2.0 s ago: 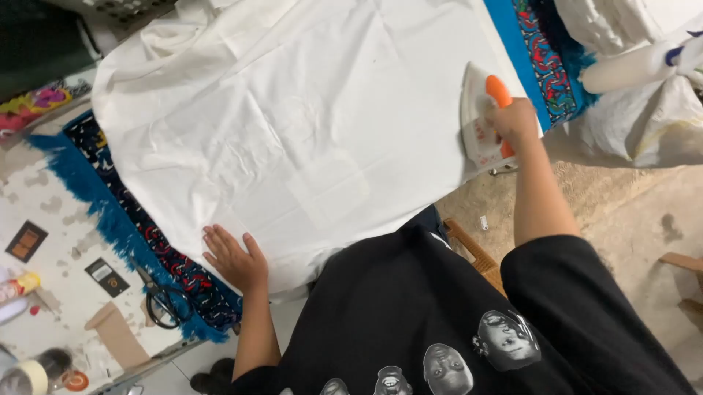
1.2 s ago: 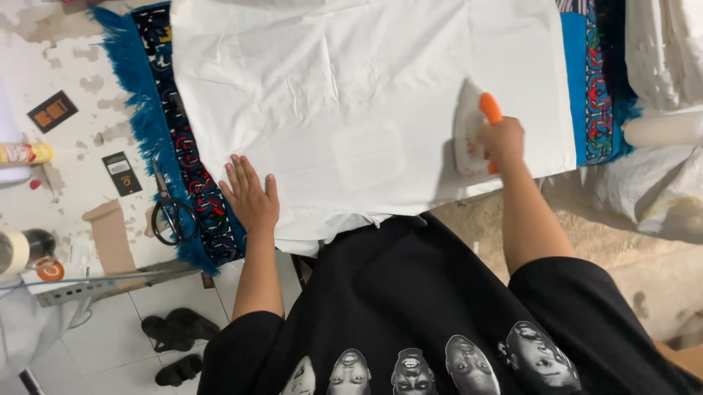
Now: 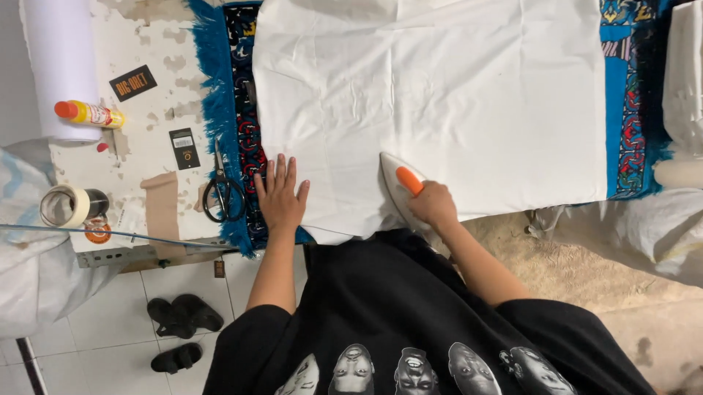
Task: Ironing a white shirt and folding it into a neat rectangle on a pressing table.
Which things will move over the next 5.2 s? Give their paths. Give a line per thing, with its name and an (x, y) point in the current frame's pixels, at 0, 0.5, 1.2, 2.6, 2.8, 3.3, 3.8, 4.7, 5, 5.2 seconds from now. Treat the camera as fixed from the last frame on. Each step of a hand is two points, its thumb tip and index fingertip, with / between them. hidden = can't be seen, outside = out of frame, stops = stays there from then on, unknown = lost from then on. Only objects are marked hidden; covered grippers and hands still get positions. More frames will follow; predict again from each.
white iron with orange handle: (409, 192) (370, 176) (323, 163) (410, 185) (343, 178) (519, 167) (426, 199) (658, 157) (687, 137) (678, 155)
white shirt: (426, 108) (426, 108) (434, 110) (410, 117) (410, 117) (410, 117) (410, 117) (410, 117) (403, 107) (406, 114)
left hand: (307, 181)/(292, 158) (293, 187)/(278, 160) (273, 131)/(269, 132) (323, 180)/(311, 155) (310, 184)/(295, 159) (310, 184)/(292, 157) (309, 185)/(293, 159) (336, 179)/(300, 176) (356, 213)/(327, 241) (339, 222)/(316, 243)
right hand: (412, 202)/(418, 194) (381, 186)/(387, 179) (339, 172)/(344, 166) (415, 200)/(422, 196) (348, 191)/(353, 186) (526, 177)/(530, 179) (430, 214)/(433, 212) (659, 148)/(671, 158) (683, 156)/(687, 160) (673, 165)/(686, 161)

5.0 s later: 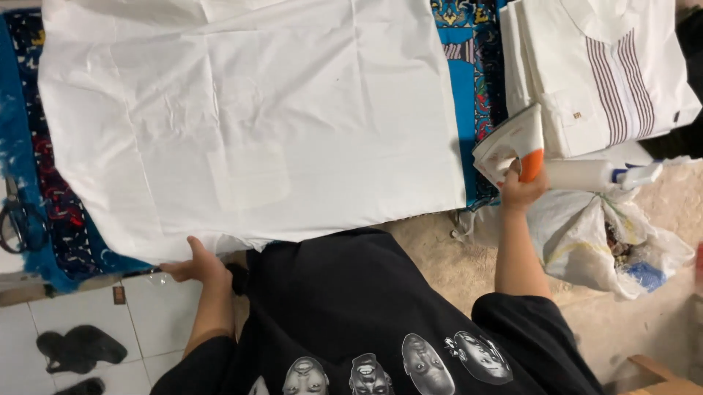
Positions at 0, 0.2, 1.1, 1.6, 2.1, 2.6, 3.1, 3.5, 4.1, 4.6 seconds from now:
white iron with orange handle: (513, 147) (512, 164) (524, 170) stops
white shirt: (253, 121) (259, 127) (261, 134) (270, 134) (281, 128) (273, 119) (272, 93) (275, 92) (256, 90) (253, 80)
left hand: (192, 237)/(159, 270) (171, 248)/(151, 271) (164, 260)/(162, 263) (174, 263)/(173, 264) (164, 270)/(162, 268) (111, 241)/(110, 240) (90, 149)/(83, 156) (103, 126)/(97, 140) (161, 166)/(111, 159) (130, 139)/(142, 139)
right hand: (520, 165)/(522, 170) (517, 174)/(526, 170) (460, 203)/(464, 211) (440, 203)/(446, 214) (457, 202)/(466, 212) (470, 174)/(466, 179) (454, 122)/(447, 120) (449, 109)/(448, 113) (412, 102)/(418, 105) (363, 181)/(371, 156)

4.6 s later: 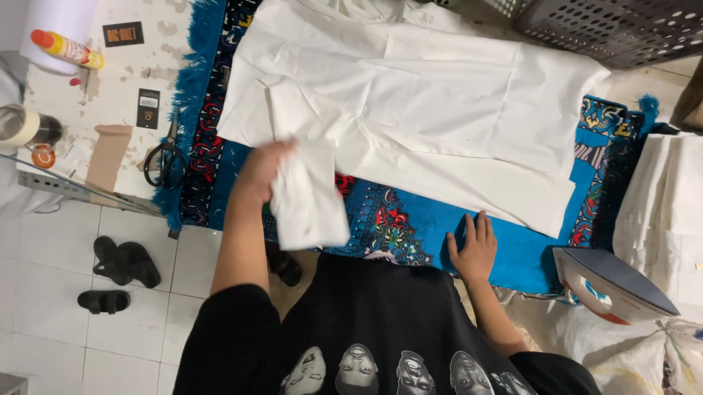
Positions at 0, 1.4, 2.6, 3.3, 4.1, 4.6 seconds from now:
left hand: (300, 143)/(301, 141) (226, 148)/(223, 150) (215, 132)/(220, 136) (226, 136)/(217, 138) (229, 146)/(228, 148) (212, 135)/(227, 128)
right hand: (450, 233)/(467, 215) (502, 171)/(525, 156) (552, 215)/(587, 214) (539, 206)/(568, 182) (507, 234)/(508, 239) (540, 217)/(536, 222)

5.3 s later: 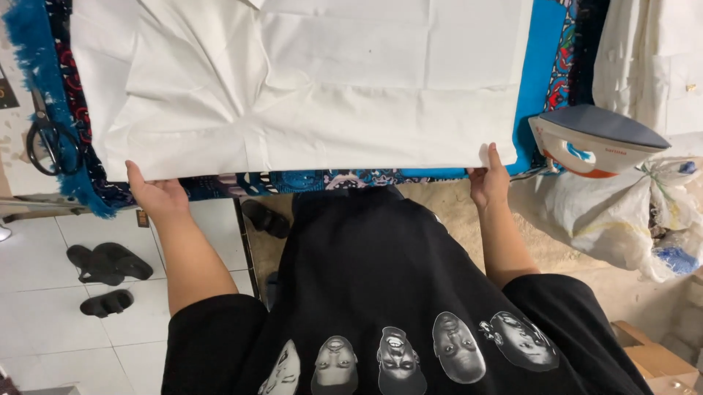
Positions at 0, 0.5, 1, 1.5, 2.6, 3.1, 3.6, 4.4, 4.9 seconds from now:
white shirt: (302, 77) (300, 84) (305, 56) (308, 56) (307, 53) (308, 65) (311, 65) (311, 54) (311, 54)
left hand: (127, 155)/(138, 149) (140, 165)/(141, 171) (141, 168)/(141, 175) (137, 168)/(138, 176) (128, 167)/(138, 175) (133, 165)/(137, 177) (141, 164)/(142, 175) (287, 107)/(303, 80) (305, 94)/(299, 65)
right hand: (492, 142)/(484, 147) (480, 157)/(484, 169) (475, 151)/(476, 160) (476, 151)/(476, 159) (492, 153)/(499, 161) (490, 152)/(495, 158) (489, 152)/(493, 158) (469, 100)/(466, 77) (472, 83)/(480, 59)

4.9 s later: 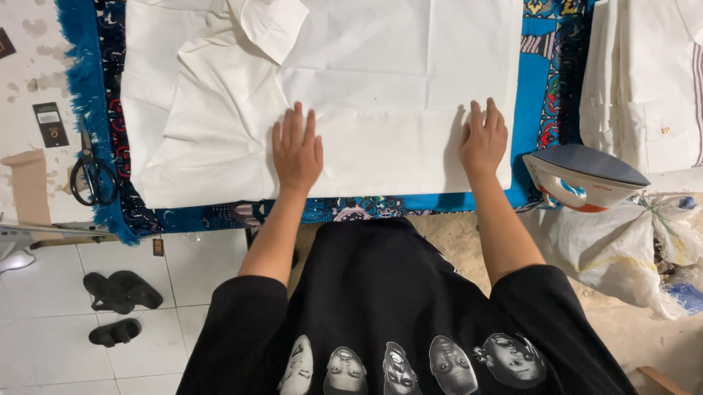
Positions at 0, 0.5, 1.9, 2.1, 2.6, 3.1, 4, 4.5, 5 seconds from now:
left hand: (318, 135)/(313, 111) (259, 183)/(239, 164) (186, 189)/(166, 177) (187, 192)/(166, 180) (328, 190)/(324, 165) (280, 192)/(264, 169) (175, 203)/(148, 202) (247, 155)/(240, 133) (293, 128)/(289, 122)
right hand: (469, 125)/(476, 105) (444, 180)/(467, 157) (446, 177)/(479, 151) (456, 176)/(487, 156) (414, 169)/(431, 140) (406, 170)/(419, 143) (430, 157)/(441, 133) (454, 147)/(458, 119) (470, 130)/(476, 117)

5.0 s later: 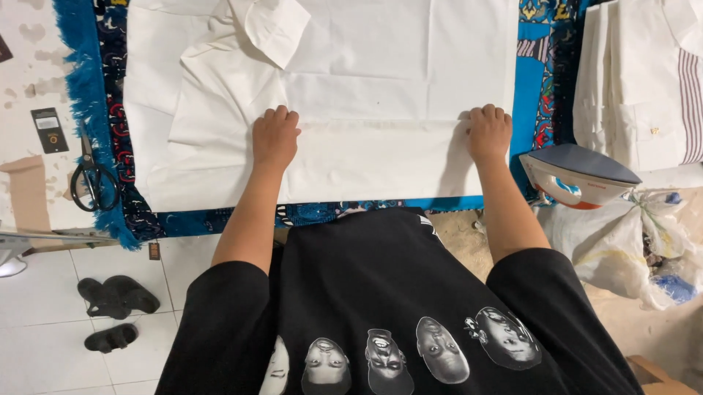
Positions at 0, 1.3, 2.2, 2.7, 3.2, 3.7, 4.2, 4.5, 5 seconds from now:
white shirt: (324, 99) (324, 99) (324, 99) (327, 113) (324, 128) (351, 104) (356, 94) (354, 96) (339, 110)
left hand: (296, 130)/(292, 124) (281, 201)/(267, 180) (184, 195)/(145, 196) (178, 197)/(162, 205) (153, 197)/(144, 210) (116, 158)/(95, 143) (120, 112)/(121, 113) (117, 118)/(117, 123) (157, 211)/(148, 195)
right hand: (470, 130)/(476, 117) (467, 203)/(488, 181) (474, 206)/(491, 186) (477, 201)/(493, 184) (474, 203)/(493, 187) (456, 206)/(487, 187) (479, 185)/(481, 180) (484, 186)/(484, 183) (472, 195)/(485, 193)

